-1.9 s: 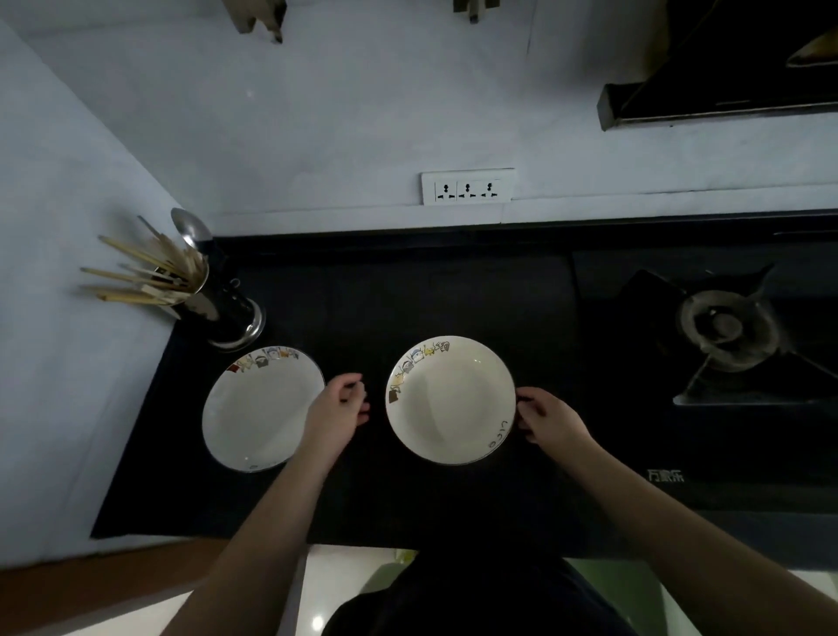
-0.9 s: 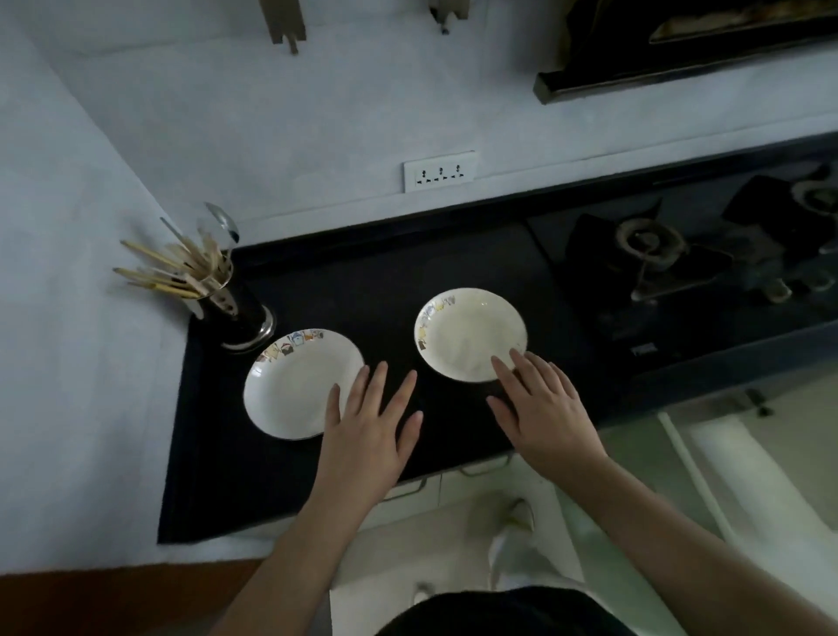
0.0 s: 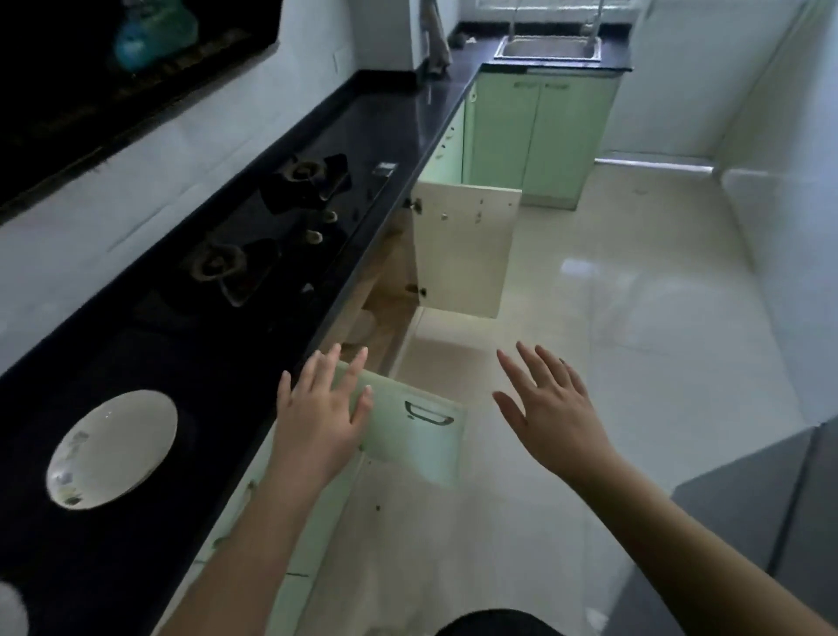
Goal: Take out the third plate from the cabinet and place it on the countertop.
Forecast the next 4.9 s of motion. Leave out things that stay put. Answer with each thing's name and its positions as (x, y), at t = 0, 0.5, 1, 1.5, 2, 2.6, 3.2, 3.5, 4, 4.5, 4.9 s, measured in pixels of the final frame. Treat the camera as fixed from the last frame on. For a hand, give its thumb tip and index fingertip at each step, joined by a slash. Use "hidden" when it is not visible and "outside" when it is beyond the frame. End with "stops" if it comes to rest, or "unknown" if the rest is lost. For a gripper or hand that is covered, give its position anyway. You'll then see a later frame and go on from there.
left hand: (366, 384)/(359, 348) (478, 352)/(466, 319) (528, 296)/(525, 273) (606, 224)/(583, 212) (553, 194)/(538, 185) (499, 176)/(477, 176) (489, 177)/(460, 183) (473, 190)/(444, 198) (438, 206)/(417, 214) (410, 264)/(393, 269) (400, 303)/(389, 308)
right hand: (499, 393)/(505, 351) (601, 377)/(614, 339) (632, 335)/(652, 305) (663, 251)/(668, 232) (610, 202)/(605, 187) (549, 157)/(537, 151) (502, 162)/(481, 155) (480, 178)/(459, 170) (449, 199)/(431, 190) (415, 254)/(400, 249) (403, 283)/(389, 280)

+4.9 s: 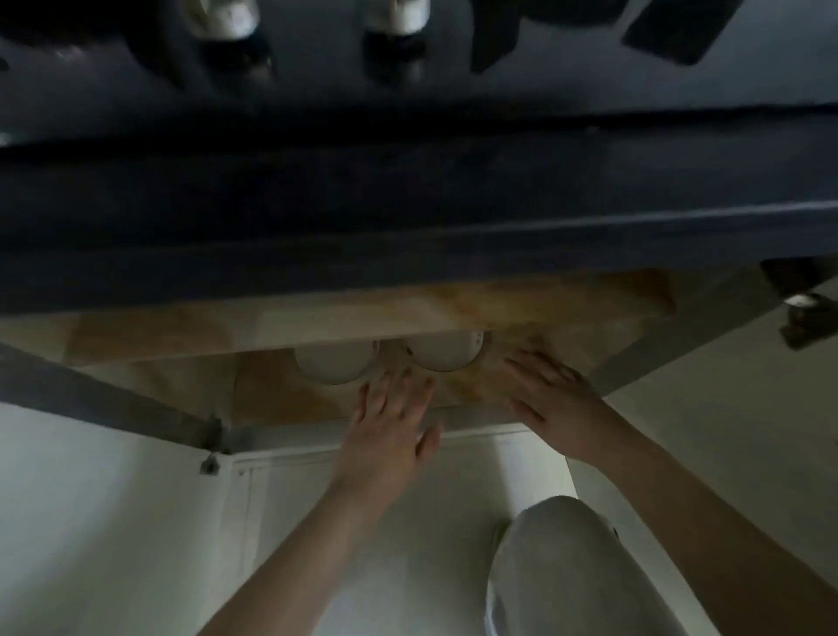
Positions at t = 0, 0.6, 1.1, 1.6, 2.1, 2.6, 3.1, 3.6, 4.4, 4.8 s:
white plate with cartoon rim: (444, 346) (444, 346) (444, 346) (441, 336) (444, 345) (430, 367) (385, 458) outside hidden hidden
left hand: (437, 427)/(425, 397) (429, 393)/(429, 360) (425, 368)/(423, 339) (414, 335)/(408, 332) (404, 333)/(415, 338) (383, 369)/(391, 362) (308, 473)/(309, 462) outside unknown
right hand: (510, 399)/(502, 357) (477, 384)/(476, 356) (465, 362)/(466, 338) (477, 324)/(483, 317) (483, 330)/(477, 327) (473, 362)/(466, 357) (459, 440)/(452, 423) outside unknown

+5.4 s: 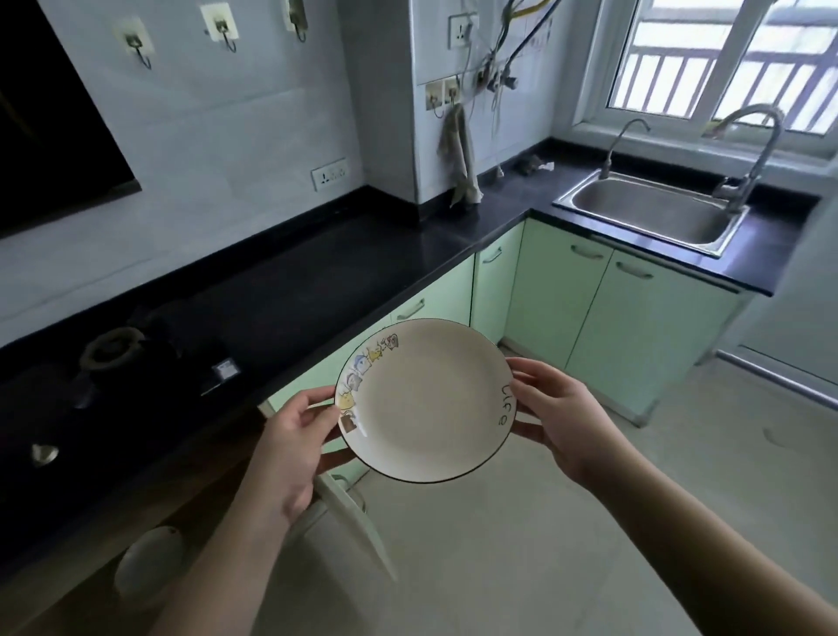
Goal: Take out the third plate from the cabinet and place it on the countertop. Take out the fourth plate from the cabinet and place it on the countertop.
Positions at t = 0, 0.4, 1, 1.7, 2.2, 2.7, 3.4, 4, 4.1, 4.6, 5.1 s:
white plate with cartoon rim: (424, 400) (472, 329) (422, 275) (325, 267) (291, 278) (277, 290) stops
left hand: (339, 402)/(342, 389) (405, 331)/(407, 320) (366, 291)/(368, 281) (283, 283)/(279, 280) (257, 295)/(252, 293) (243, 309)/(236, 304) (241, 314)/(235, 306) (234, 315)/(229, 315) (238, 312)/(231, 311) (290, 296)/(272, 295) (336, 296)/(309, 300)
right hand: (510, 382)/(496, 366) (538, 318)/(527, 305) (465, 255)/(456, 246) (358, 249)/(350, 242) (317, 261)/(312, 258) (303, 273)/(300, 272) (303, 279)/(300, 276) (311, 276)/(311, 278) (312, 278)/(314, 279) (324, 274)/(318, 264) (356, 278)/(343, 269)

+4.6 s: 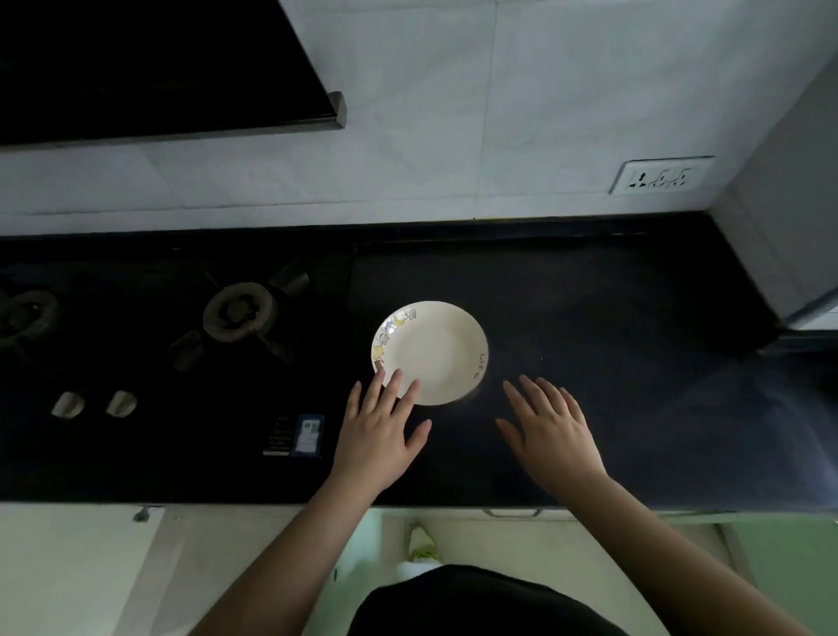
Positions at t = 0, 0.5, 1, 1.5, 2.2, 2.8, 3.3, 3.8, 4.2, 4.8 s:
left hand: (425, 420)/(412, 382) (473, 538)/(438, 476) outside unknown
right hand: (500, 418)/(509, 379) (543, 488)/(537, 436) outside/(341, 614) outside outside outside outside outside outside outside

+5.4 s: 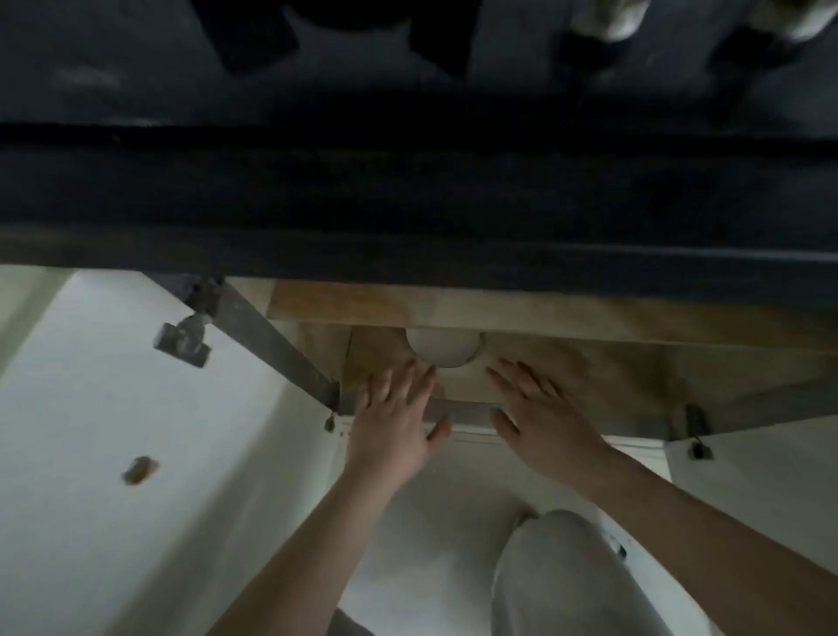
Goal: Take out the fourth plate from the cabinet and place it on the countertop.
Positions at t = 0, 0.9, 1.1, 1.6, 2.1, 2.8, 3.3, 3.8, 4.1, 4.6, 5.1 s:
white plate with cartoon rim: (444, 344) (444, 344) (445, 335) (447, 335) (447, 346) (432, 443) outside hidden hidden hidden hidden
left hand: (448, 411)/(427, 373) (423, 351)/(416, 323) (415, 332)/(410, 319) (399, 325)/(417, 332) (407, 354)/(410, 340) (351, 467)/(359, 434) outside unknown
right hand: (490, 407)/(488, 364) (477, 356)/(476, 327) (477, 337)/(478, 319) (488, 322)/(481, 324) (488, 342)/(483, 335) (510, 425)/(504, 412) outside unknown

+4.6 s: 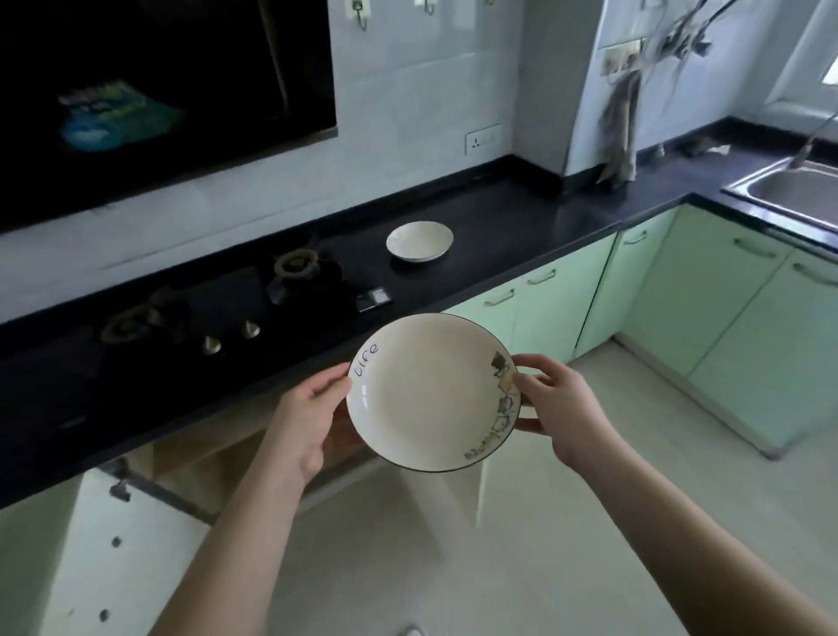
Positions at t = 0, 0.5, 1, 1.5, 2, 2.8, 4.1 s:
white plate with cartoon rim: (433, 392) (561, 317) (720, 282) (745, 245) (636, 204) (542, 192) (514, 209)
left hand: (352, 379)/(355, 362) (487, 291)/(499, 278) (638, 258)/(655, 246) (672, 224)/(677, 216) (582, 198)/(591, 186) (508, 195)/(510, 187) (484, 214)/(481, 213)
right hand: (514, 377)/(502, 364) (643, 323)/(633, 308) (803, 290)/(799, 276) (817, 247)/(811, 236) (684, 197)/(679, 191) (567, 183)/(563, 180) (537, 199)/(532, 198)

